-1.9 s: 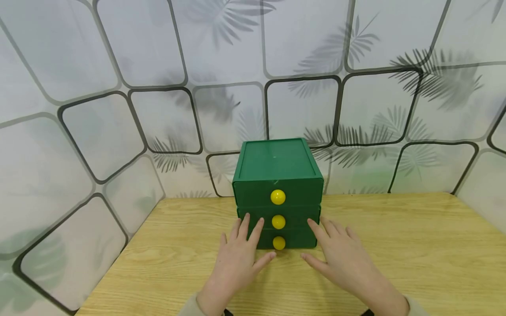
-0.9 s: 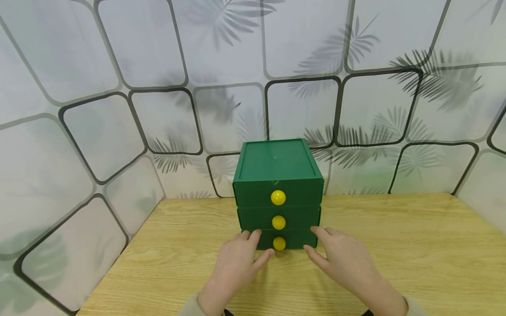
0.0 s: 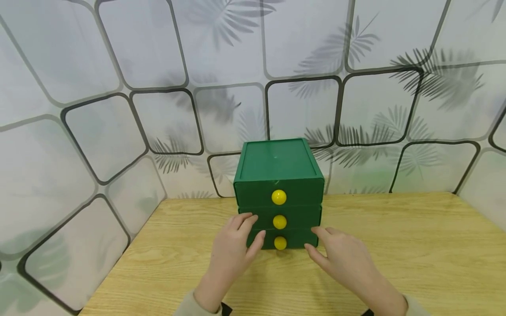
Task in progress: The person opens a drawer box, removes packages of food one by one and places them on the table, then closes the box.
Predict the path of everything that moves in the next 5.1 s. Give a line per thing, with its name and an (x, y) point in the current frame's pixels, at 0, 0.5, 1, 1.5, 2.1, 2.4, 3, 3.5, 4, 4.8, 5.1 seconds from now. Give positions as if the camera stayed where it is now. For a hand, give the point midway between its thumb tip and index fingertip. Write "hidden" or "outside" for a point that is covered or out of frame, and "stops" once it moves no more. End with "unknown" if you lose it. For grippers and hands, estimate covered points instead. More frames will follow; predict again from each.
left hand: (261, 224) (245, 205) (230, 186) (233, 176) (236, 176) stops
right hand: (308, 239) (307, 240) (308, 238) (307, 235) (306, 232) (302, 226) (287, 203) (280, 202) stops

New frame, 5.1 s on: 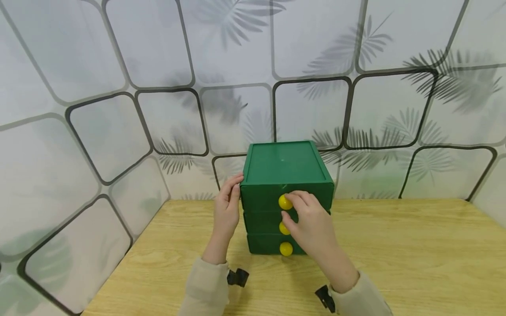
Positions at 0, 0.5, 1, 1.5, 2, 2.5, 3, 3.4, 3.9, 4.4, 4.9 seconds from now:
green drawer with yellow knob: (286, 197) (286, 198) (286, 198) (286, 198) (286, 198) (286, 198) (287, 200) (288, 202) (288, 204) (289, 206) (289, 208)
right hand: (283, 205) (283, 205) (283, 204) (283, 205) (283, 205) (284, 205) (284, 208) (285, 209) (285, 213) (286, 215) (286, 218)

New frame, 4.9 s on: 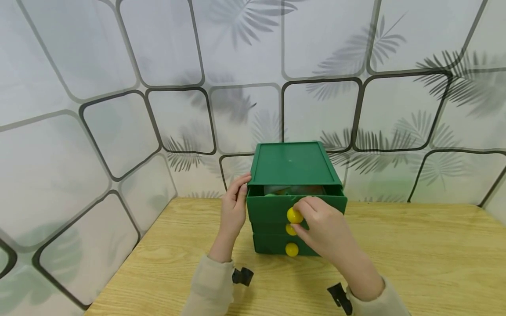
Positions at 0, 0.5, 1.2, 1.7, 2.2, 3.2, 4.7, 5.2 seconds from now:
green drawer with yellow knob: (296, 209) (296, 210) (296, 211) (296, 213) (297, 214) (298, 220) (299, 225) (298, 228)
right hand: (293, 219) (294, 221) (292, 225) (292, 229) (293, 233) (295, 244) (296, 258) (295, 264)

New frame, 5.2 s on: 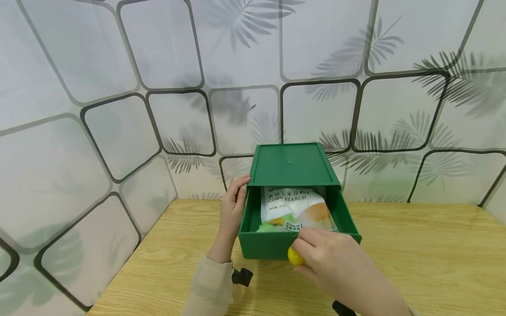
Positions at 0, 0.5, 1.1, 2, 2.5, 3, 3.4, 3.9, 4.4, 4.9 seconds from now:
white and green corn starch bag: (295, 209) (295, 209) (295, 209) (295, 209) (295, 209) (295, 209) (295, 209) (295, 209) (295, 209) (285, 216)
right hand: (294, 265) (294, 267) (295, 275) (298, 257) (308, 237) (308, 232) (303, 227) (314, 223) (322, 227) (322, 224)

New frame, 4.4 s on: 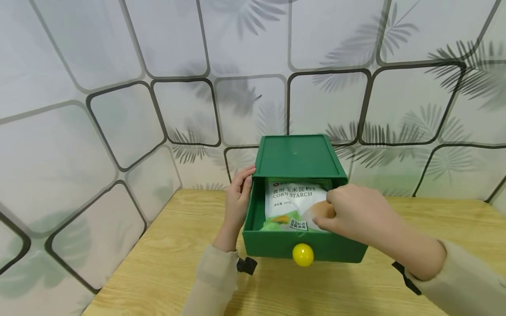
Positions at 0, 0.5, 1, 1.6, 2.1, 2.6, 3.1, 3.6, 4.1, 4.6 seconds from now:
white and green corn starch bag: (298, 205) (296, 206) (294, 206) (288, 206) (289, 206) (287, 205) (288, 204) (291, 202) (300, 202) (314, 205)
right hand: (328, 219) (327, 216) (323, 217) (321, 215) (320, 218) (308, 210) (308, 206) (307, 197) (317, 197) (328, 198)

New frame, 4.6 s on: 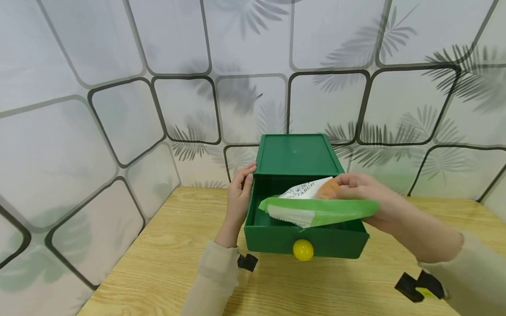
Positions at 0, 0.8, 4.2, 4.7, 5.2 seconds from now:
white and green corn starch bag: (315, 201) (346, 189) hidden hidden (380, 250)
right hand: (328, 195) (355, 178) unknown

